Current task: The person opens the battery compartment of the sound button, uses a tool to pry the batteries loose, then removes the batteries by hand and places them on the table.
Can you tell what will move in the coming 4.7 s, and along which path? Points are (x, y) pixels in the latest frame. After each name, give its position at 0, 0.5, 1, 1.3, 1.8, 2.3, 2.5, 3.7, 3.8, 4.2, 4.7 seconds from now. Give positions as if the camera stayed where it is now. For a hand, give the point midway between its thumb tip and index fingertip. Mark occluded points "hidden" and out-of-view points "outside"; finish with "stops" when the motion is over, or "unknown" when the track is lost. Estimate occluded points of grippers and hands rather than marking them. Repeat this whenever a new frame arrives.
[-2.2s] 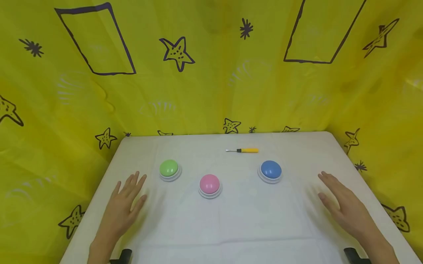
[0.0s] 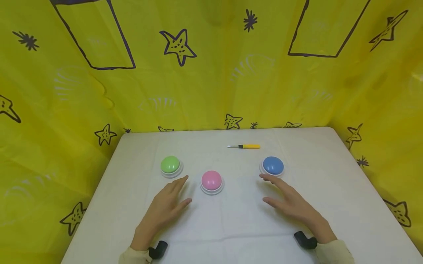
pink sound button: (211, 183) (211, 183) (211, 183) (211, 183) (213, 182) (214, 181) (215, 179) (224, 180) (225, 181) (225, 181) (223, 178)
left hand: (192, 189) (200, 185) (208, 182) (213, 183) (217, 182) (217, 180) (218, 177) (226, 176) (228, 179) (228, 181) (227, 178)
right hand: (265, 188) (254, 187) (243, 187) (235, 187) (227, 187) (226, 183) (227, 180) (229, 168) stops

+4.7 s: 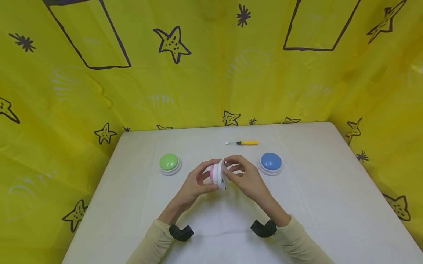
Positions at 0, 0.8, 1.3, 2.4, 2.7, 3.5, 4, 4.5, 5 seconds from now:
pink sound button: (219, 175) (219, 177) (220, 179) (215, 179) (211, 179) (209, 176) stops
white battery cover: (225, 170) hidden hidden (227, 177) (227, 177) (226, 179) stops
left hand: (223, 174) (226, 183) (227, 184) (222, 183) (218, 181) (214, 180) stops
right hand: (227, 167) (228, 175) (227, 177) (232, 174) (233, 174) (230, 176) (233, 174) (235, 156) (239, 144)

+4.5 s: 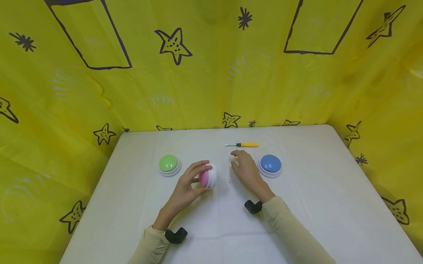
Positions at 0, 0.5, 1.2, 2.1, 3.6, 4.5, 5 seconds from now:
pink sound button: (208, 176) (208, 176) (205, 175) (201, 168) (211, 176) stops
yellow-handled screwdriver: (243, 144) (243, 144) (239, 148) (235, 151) (239, 166) (238, 168) (239, 170)
purple and orange battery: hidden hidden hidden (203, 164) (211, 171) stops
purple and orange battery: hidden hidden hidden (202, 161) (211, 167) stops
left hand: (214, 179) (215, 179) (212, 178) (200, 161) (210, 167) stops
right hand: (235, 158) (239, 146) (243, 147) (236, 151) (238, 168) (240, 171) (241, 172)

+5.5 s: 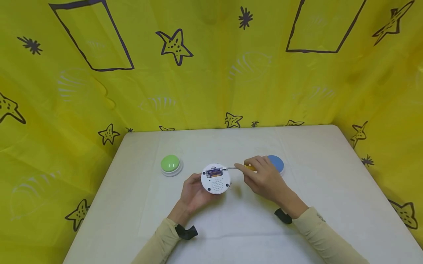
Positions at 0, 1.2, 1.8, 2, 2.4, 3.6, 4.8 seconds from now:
pink sound button: (215, 179) (221, 159) (223, 158) (222, 157) (222, 155) (222, 155) (210, 155)
yellow-handled screwdriver: (242, 168) (236, 169) (233, 169) (233, 169) (234, 169) (236, 166) (243, 181)
purple and orange battery: (215, 175) (219, 157) (220, 156) (220, 155) (219, 153) (219, 152) (207, 152)
purple and orange battery: (214, 171) (216, 157) (218, 156) (217, 155) (216, 153) (216, 153) (204, 151)
left hand: (213, 170) (215, 159) (216, 159) (216, 158) (216, 155) (216, 155) (202, 153)
right hand: (243, 170) (238, 171) (238, 172) (239, 173) (238, 170) (239, 167) (245, 183)

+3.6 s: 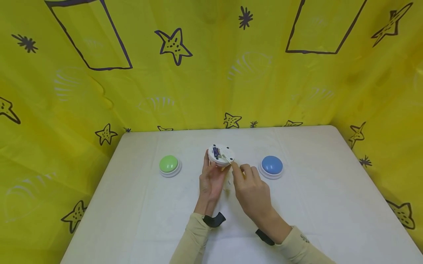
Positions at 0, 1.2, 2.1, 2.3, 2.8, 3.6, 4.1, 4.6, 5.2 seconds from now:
pink sound button: (221, 155) (209, 156) (212, 160) (213, 165) (215, 175) (221, 187) (224, 187) (224, 188) (220, 189)
yellow-handled screwdriver: (235, 166) (242, 182) (244, 183) stops
purple and orange battery: (218, 153) (206, 153) (210, 157) (211, 160) (214, 170) (221, 181) (225, 180) (227, 178) (230, 161)
purple and orange battery: (215, 153) (203, 152) (208, 154) (210, 157) (214, 166) (221, 178) hidden hidden (220, 181)
left hand: (215, 155) (201, 154) (206, 155) (208, 157) (211, 164) (220, 174) (223, 175) (223, 175) (216, 177)
right hand: (238, 168) (244, 184) (244, 186) (242, 181) (236, 175) (226, 180) (225, 182) (227, 181) (233, 156)

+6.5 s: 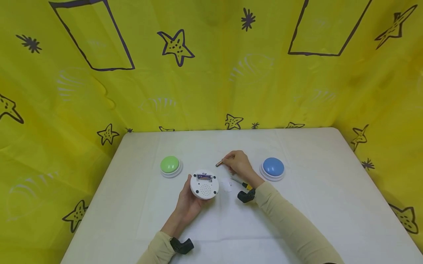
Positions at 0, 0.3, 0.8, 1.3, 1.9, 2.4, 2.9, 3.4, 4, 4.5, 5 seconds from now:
pink sound button: (204, 185) (204, 185) (205, 181) (209, 177) (216, 179) (217, 179) (214, 179) (211, 178) (210, 178) (209, 177) (206, 175)
purple and orange battery: (204, 177) (204, 176) (205, 174) (209, 170) (217, 169) (218, 170) (221, 168) (229, 159) (234, 163) (233, 165) hidden
left hand: (199, 174) (199, 174) (200, 171) (205, 168) (213, 168) (215, 168) (211, 168) (208, 168) (206, 168) (206, 169) (209, 172)
right hand: (227, 161) (227, 163) (228, 162) (225, 161) (221, 173) (221, 174) (223, 171) (231, 160) (236, 164) (237, 167) (226, 162)

